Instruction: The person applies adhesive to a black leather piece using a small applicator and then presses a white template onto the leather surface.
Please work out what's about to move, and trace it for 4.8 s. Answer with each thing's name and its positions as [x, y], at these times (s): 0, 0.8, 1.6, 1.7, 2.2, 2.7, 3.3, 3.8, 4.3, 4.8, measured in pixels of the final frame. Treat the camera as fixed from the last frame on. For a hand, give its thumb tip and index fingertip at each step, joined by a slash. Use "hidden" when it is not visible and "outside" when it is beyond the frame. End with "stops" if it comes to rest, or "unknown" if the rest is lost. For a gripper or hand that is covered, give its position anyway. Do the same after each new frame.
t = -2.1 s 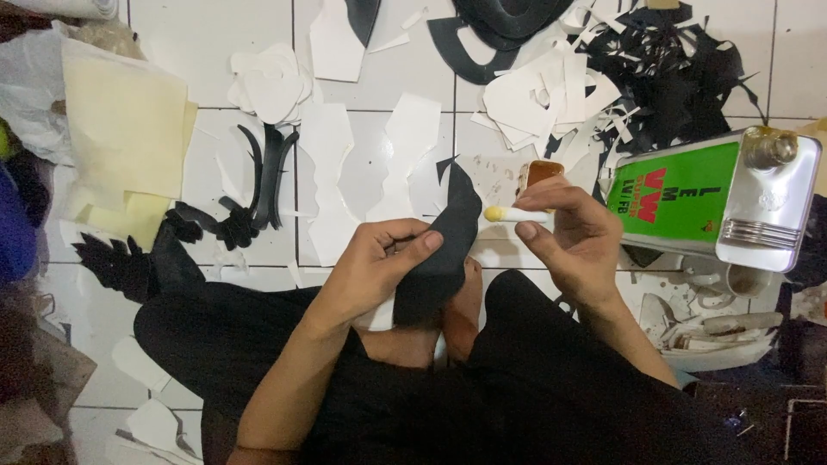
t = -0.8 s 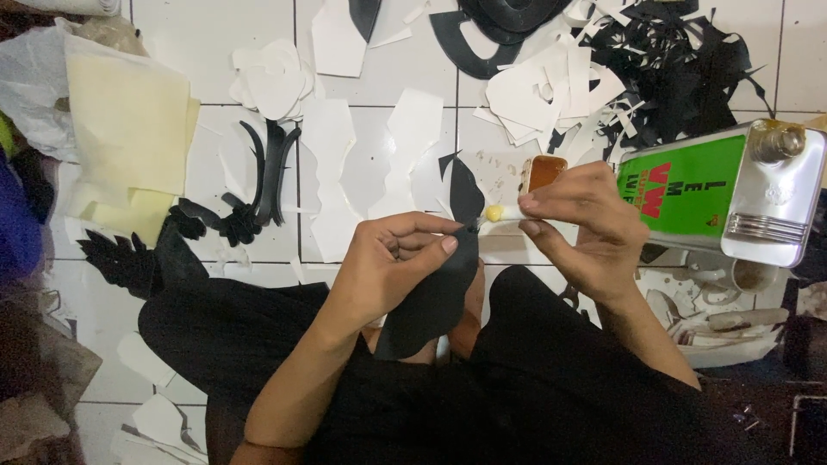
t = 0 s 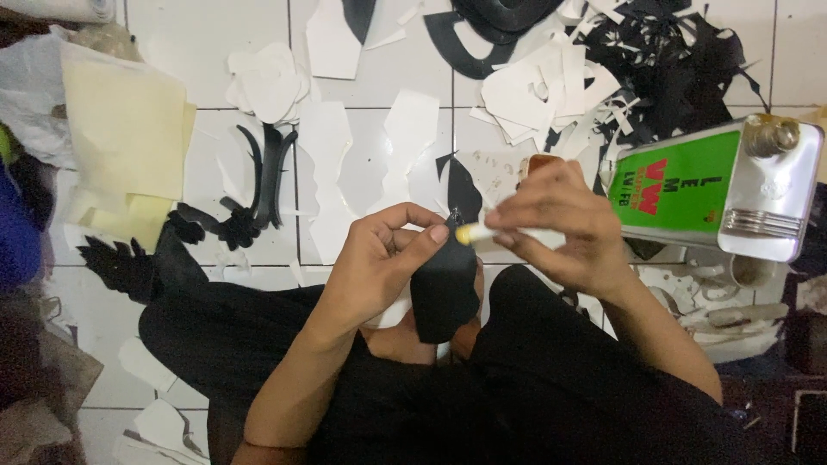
black leather piece: [445, 278] [440, 270] [449, 272] [450, 272] [437, 272] [438, 259] [439, 250] [430, 243] [427, 232] [422, 233]
small white glue applicator: [488, 232] [499, 240] [496, 232] [487, 229] [487, 260] [497, 242] [483, 241] [508, 246] [487, 239] [491, 244]
left hand: [439, 232]/[445, 230] [421, 223]/[433, 224] [449, 260]/[452, 243] [445, 255]/[451, 242] [428, 235]/[441, 222] [443, 263]/[452, 248] [443, 255]/[453, 238] [432, 247]/[440, 233] [430, 232]/[435, 222] [426, 224]/[430, 217]
right hand: [493, 234]/[491, 224] [509, 240]/[504, 232] [506, 237]/[496, 224] [495, 232]/[488, 220] [498, 259]/[485, 256] [509, 244]/[504, 248] [497, 243]/[491, 246] [519, 247]/[518, 254] [506, 243]/[496, 252] [516, 248]/[498, 261]

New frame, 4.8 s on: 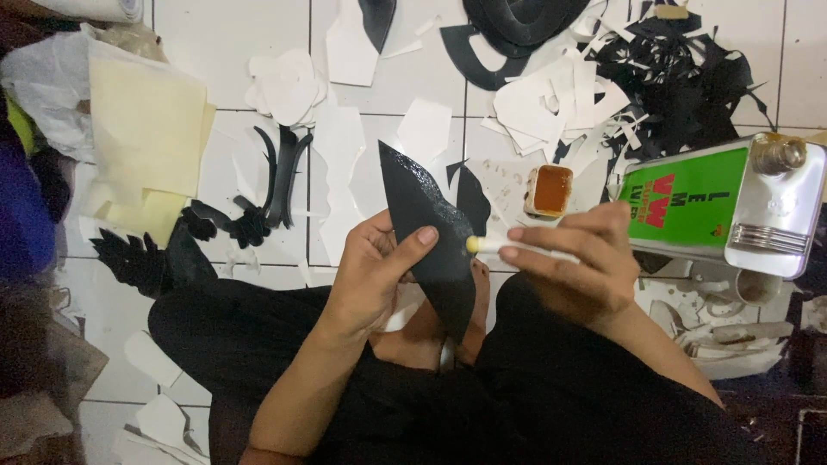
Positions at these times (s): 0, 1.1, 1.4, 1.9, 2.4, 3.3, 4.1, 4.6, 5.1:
black leather piece: [432, 232] [392, 210] [394, 206] [409, 205] [432, 222] [419, 204] [419, 199] [418, 198] [407, 195]
small white glue applicator: [499, 245] [570, 199] [554, 222] [560, 229] [493, 226] [484, 245] [501, 243] [486, 230] [486, 242]
left hand: [436, 223]/[440, 217] [402, 232]/[403, 211] [407, 225]/[407, 203] [424, 227]/[425, 208] [444, 250]/[447, 218] [438, 239]/[438, 210] [442, 248]/[440, 208] [439, 237]/[437, 205] [433, 230]/[429, 199]
right hand: [523, 250]/[505, 262] [568, 196]/[574, 192] [554, 231]/[561, 228] [561, 232]/[571, 234] [499, 233]/[503, 216] [499, 250]/[493, 238] [521, 248]/[515, 241] [499, 232]/[494, 223] [512, 240]/[501, 244]

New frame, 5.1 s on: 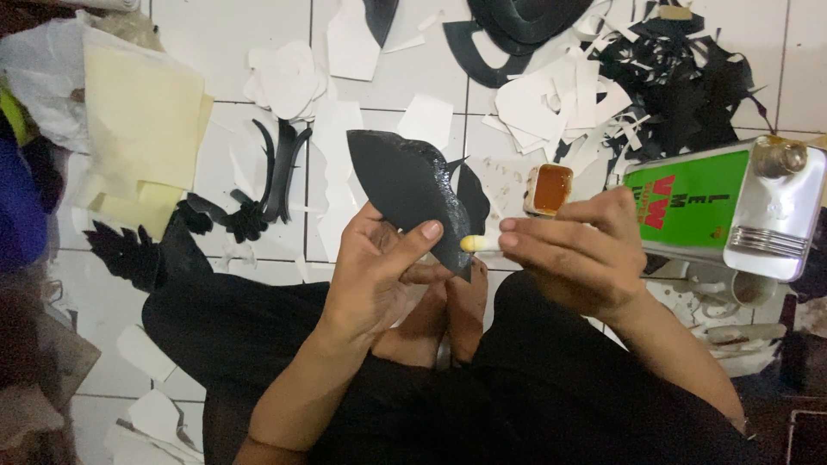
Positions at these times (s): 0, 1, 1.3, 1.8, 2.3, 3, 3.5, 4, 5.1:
black leather piece: [411, 194] [431, 211] [442, 221] [438, 216] [413, 190] [439, 214] [444, 239] [430, 204] [482, 126]
small white glue applicator: [490, 243] [511, 226] [524, 221] [506, 236] [496, 282] [493, 248] [571, 179] [596, 188] [596, 209]
left hand: [437, 230]/[432, 199] [446, 250]/[447, 213] [454, 268]/[459, 223] [449, 257]/[453, 213] [437, 235]/[434, 200] [449, 255]/[448, 213] [448, 293]/[455, 206] [427, 216]/[431, 203] [494, 184]/[487, 187]
right hand: [517, 241]/[506, 246] [523, 226]/[523, 230] [538, 215]/[537, 224] [523, 226]/[519, 239] [527, 272]/[514, 285] [511, 242]/[501, 245] [583, 197]/[580, 182] [595, 198]/[603, 190] [590, 220]/[593, 213]

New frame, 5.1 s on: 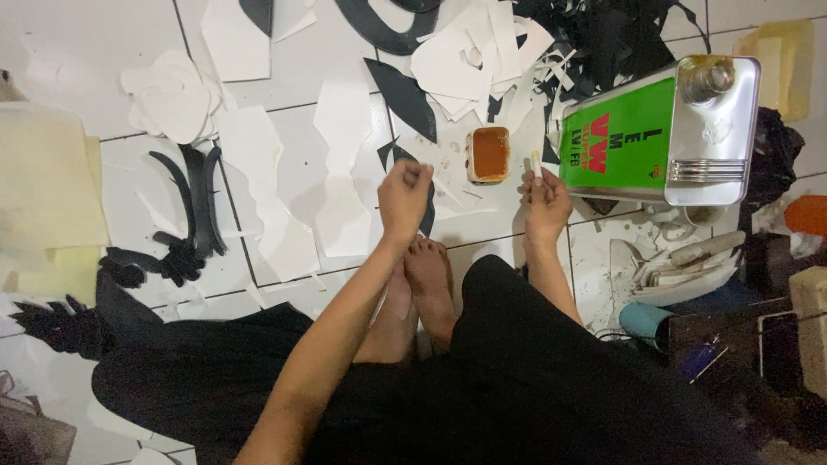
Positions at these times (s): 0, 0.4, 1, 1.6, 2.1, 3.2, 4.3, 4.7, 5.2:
black leather piece: [424, 204] [424, 204] [424, 204] [403, 202] [368, 258] [413, 240] [313, 376] [296, 392] [269, 414]
small white glue applicator: [536, 172] [520, 168] [518, 179] stops
white wavy template: [265, 194] [265, 194] [265, 194] [265, 194] [265, 194] [239, 213] [302, 314] [290, 330] [285, 335]
left hand: [426, 168]/[421, 172] [364, 244]/[356, 231] [402, 213]/[393, 209] [397, 201]/[402, 194] [398, 260]/[417, 245] [244, 214]/[246, 196] [262, 296]/[265, 336] [260, 314]/[247, 354] [257, 319]/[242, 361]
right hand: [536, 179]/[538, 171] [505, 180]/[514, 176] [440, 223]/[450, 210] [446, 204]/[455, 191] [421, 194]/[429, 158] [437, 198]/[437, 192] [375, 317]/[380, 300] [370, 319]/[382, 316] [355, 327]/[371, 323]

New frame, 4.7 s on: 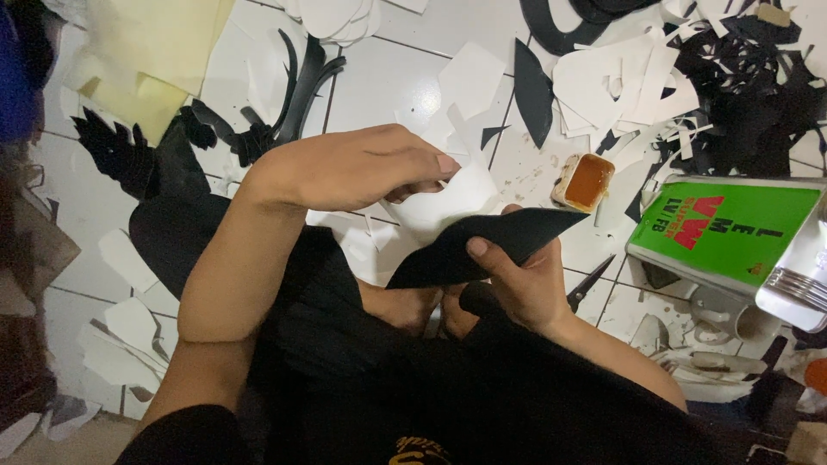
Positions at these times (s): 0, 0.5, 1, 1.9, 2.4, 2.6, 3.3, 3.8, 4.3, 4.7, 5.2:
left hand: [447, 167]/[408, 202] [447, 169]/[407, 204] [445, 167]/[406, 198] [438, 200]/[466, 217] [423, 221]/[477, 173] [413, 215]/[475, 193] [429, 240]/[466, 175] [428, 230]/[477, 192] [428, 232]/[481, 192] [428, 232]/[477, 185] [405, 226]/[473, 193]
right hand: [481, 242]/[495, 244] [473, 240]/[492, 242] [475, 238]/[490, 240] [473, 234]/[484, 241] [473, 238]/[485, 226] [474, 239]/[490, 229] [471, 231]/[484, 211] [463, 233]/[479, 209] [463, 233]/[478, 213] [462, 237]/[477, 231] [462, 235]/[476, 224]

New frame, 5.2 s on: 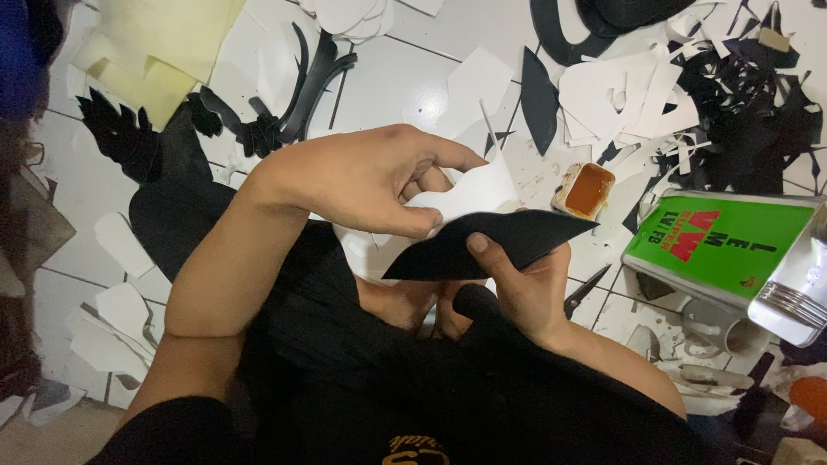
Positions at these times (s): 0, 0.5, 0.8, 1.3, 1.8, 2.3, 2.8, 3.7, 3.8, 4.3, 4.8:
black leather piece: [487, 244] [483, 244] [487, 244] [486, 247] [490, 245] [500, 247] [501, 244] [518, 218] [516, 217] [510, 200] [507, 192]
white wavy template: [469, 195] [467, 195] [475, 193] [481, 188] [485, 176] [482, 171] [482, 173] [499, 155] [490, 163] [464, 192] [461, 220]
left hand: [428, 221]/[495, 194] [436, 222]/[490, 200] [461, 222]/[486, 190] [466, 231]/[468, 187] [473, 236]/[473, 220] [485, 258]/[491, 228] [489, 242]/[491, 217] [492, 221]/[456, 226] [489, 219]/[448, 232] [473, 200]/[465, 207] [474, 167]/[466, 196]
right hand: [477, 236]/[491, 226] [474, 237]/[489, 215] [474, 237]/[489, 239] [491, 244]/[500, 231] [510, 245]/[505, 238] [502, 249]/[511, 251] [513, 241]/[527, 252] [548, 164]/[549, 180] [548, 149]/[545, 162] [493, 156]/[500, 164] [495, 187]/[482, 184]

